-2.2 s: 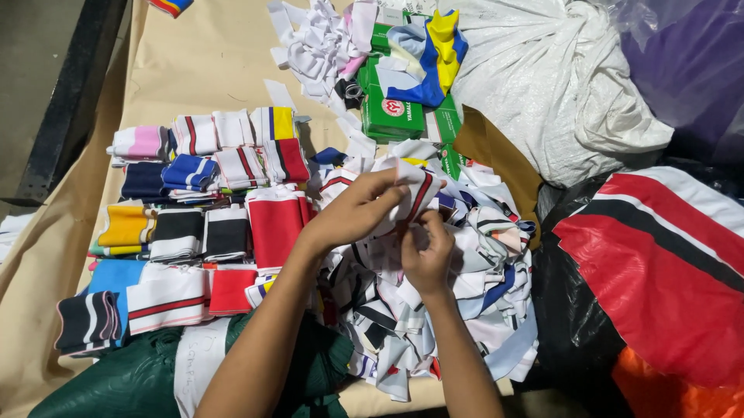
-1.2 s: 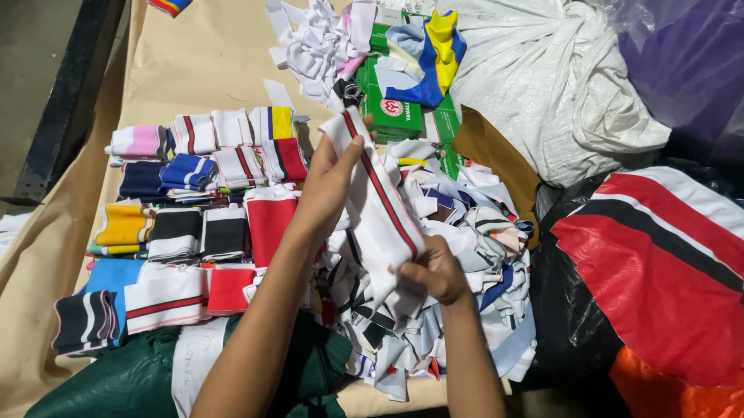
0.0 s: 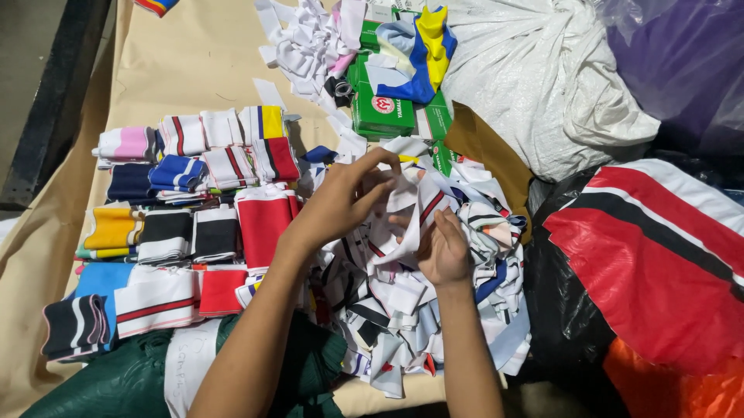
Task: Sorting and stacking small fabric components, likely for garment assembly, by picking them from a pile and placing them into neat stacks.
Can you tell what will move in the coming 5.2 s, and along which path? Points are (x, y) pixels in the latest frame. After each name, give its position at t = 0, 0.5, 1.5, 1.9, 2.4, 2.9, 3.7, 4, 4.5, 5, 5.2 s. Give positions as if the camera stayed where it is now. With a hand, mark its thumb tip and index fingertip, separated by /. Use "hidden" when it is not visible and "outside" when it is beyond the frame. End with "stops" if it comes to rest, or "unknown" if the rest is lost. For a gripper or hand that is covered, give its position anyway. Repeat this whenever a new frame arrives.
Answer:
white fabric strip with red and black stripe: (413, 218) (406, 195) (399, 181) (372, 212) (405, 208) (411, 209) (407, 214) (398, 211) (403, 208) (394, 201) (397, 212)
left hand: (391, 187)/(405, 172) (388, 210)/(382, 210) (390, 183)/(398, 163) (373, 157)/(375, 133) (382, 171)/(373, 209) (386, 215)/(380, 213) (378, 194)/(398, 180) (395, 190)/(398, 187) (392, 206)/(391, 191) (383, 187)/(382, 181) (388, 200)/(388, 195)
right hand: (433, 213)/(418, 192) (431, 214)/(418, 181) (383, 228)/(403, 205) (379, 249)/(375, 238) (452, 218)/(437, 201) (426, 211)/(409, 190) (415, 216)/(397, 195) (414, 212)/(401, 196) (425, 206)/(412, 192) (412, 217)/(413, 216) (392, 224)/(416, 210)

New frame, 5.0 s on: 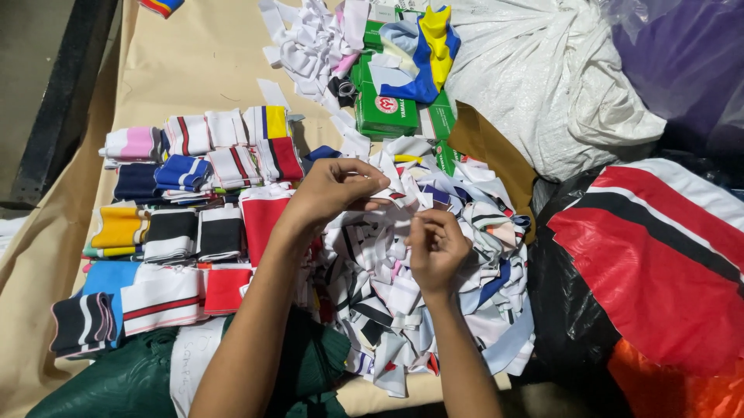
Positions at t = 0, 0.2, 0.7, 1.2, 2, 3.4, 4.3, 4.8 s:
white fabric strip with red and black stripe: (396, 201) (400, 212) (399, 209) (402, 225) (364, 159) (397, 210) (393, 211) (393, 203)
left hand: (385, 187)/(385, 181) (390, 201)/(391, 195) (396, 205)/(395, 198) (397, 210)/(412, 199) (244, 132)/(248, 126) (390, 202)/(391, 180) (396, 197)/(385, 188) (394, 186)/(399, 173)
right hand: (415, 218)/(415, 216) (394, 225)/(418, 210) (408, 219)/(406, 215) (402, 232)/(403, 241) (457, 203)/(475, 181) (414, 216)/(403, 226) (395, 230)/(392, 222) (390, 225)/(399, 209)

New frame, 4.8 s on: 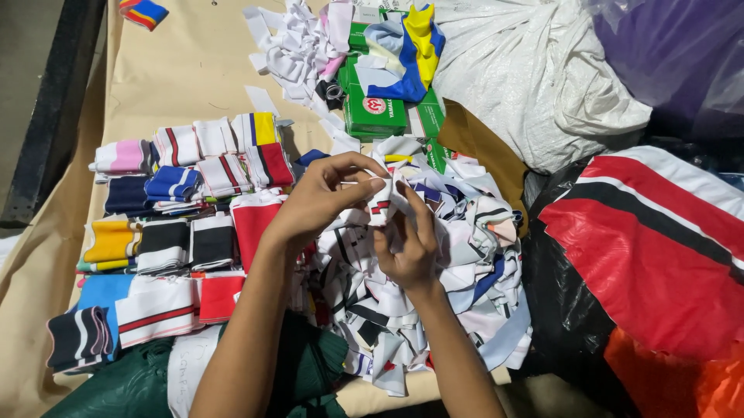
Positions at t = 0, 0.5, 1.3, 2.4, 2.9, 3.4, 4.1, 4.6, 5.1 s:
white fabric strip with red and black stripe: (380, 202) (360, 198) (366, 185) (393, 202) stops
left hand: (380, 185)/(385, 172) (349, 172)/(357, 160) (321, 150)/(330, 142) (371, 198)/(380, 181) (384, 199)/(381, 184) (384, 190)/(394, 180) (394, 200)/(379, 207) (392, 213)/(392, 199) (384, 214)/(393, 170)
right hand: (378, 224)/(388, 208) (370, 219)/(401, 218) (414, 212)/(412, 183) (399, 202)/(422, 192) (401, 221)/(399, 190) (440, 195)/(386, 217) (401, 209)/(397, 193) (402, 208)/(399, 182) (398, 205)/(412, 179)

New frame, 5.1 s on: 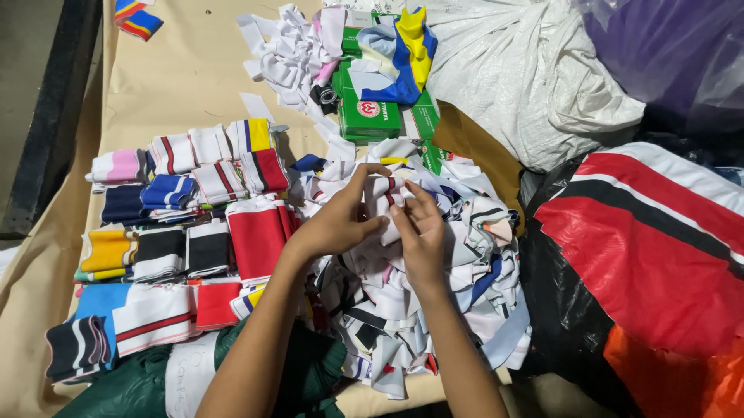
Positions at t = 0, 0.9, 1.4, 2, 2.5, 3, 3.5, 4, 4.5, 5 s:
white fabric strip with red and black stripe: (387, 202) (398, 216) (395, 210) (391, 205) (343, 214) (208, 184) (213, 178) (209, 180) (221, 179) (221, 179)
left hand: (379, 219)/(387, 176) (376, 205)/(409, 186) (393, 198)/(391, 201) (384, 190)/(377, 198) (250, 139)/(279, 152) (235, 144)/(255, 142) (233, 139)/(253, 141) (238, 140)/(260, 143) (249, 140)/(267, 148) (373, 207)/(357, 194)
right hand: (394, 210)/(407, 183) (417, 211)/(416, 206) (408, 211)/(410, 203) (404, 203)/(401, 197) (343, 213)/(347, 198) (207, 178)/(198, 177) (203, 172)/(185, 157) (193, 186)/(191, 172) (226, 174)/(212, 157) (387, 213)/(375, 190)

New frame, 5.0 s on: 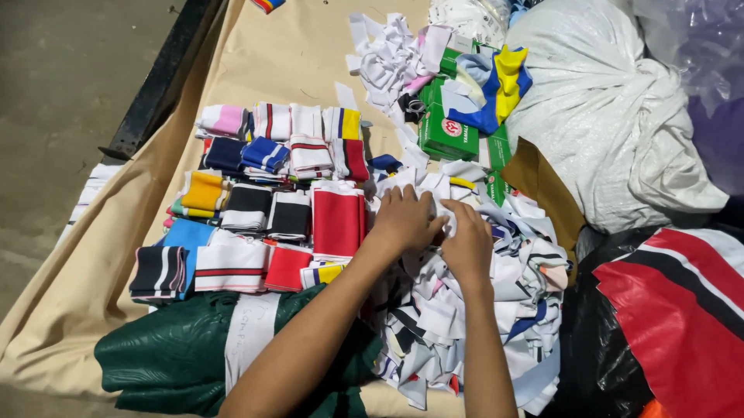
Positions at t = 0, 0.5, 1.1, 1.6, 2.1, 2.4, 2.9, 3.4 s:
bunch of white fabric strips with black marks: (437, 215) (450, 218) (450, 216) (454, 218) (454, 227) (452, 221) (436, 211) (440, 241)
left hand: (443, 219)/(427, 203) (443, 229)/(438, 212) (448, 188)/(449, 207) (449, 199)/(437, 212) (471, 181)/(461, 200) (469, 255)/(446, 204) (433, 166)/(445, 162) (473, 191)/(457, 193)
right hand: (447, 228)/(442, 204) (452, 216)/(452, 212) (466, 226)/(459, 224) (473, 234)/(471, 201) (455, 214)/(457, 215) (460, 246)/(467, 206) (415, 231)/(443, 218) (442, 287)/(461, 226)

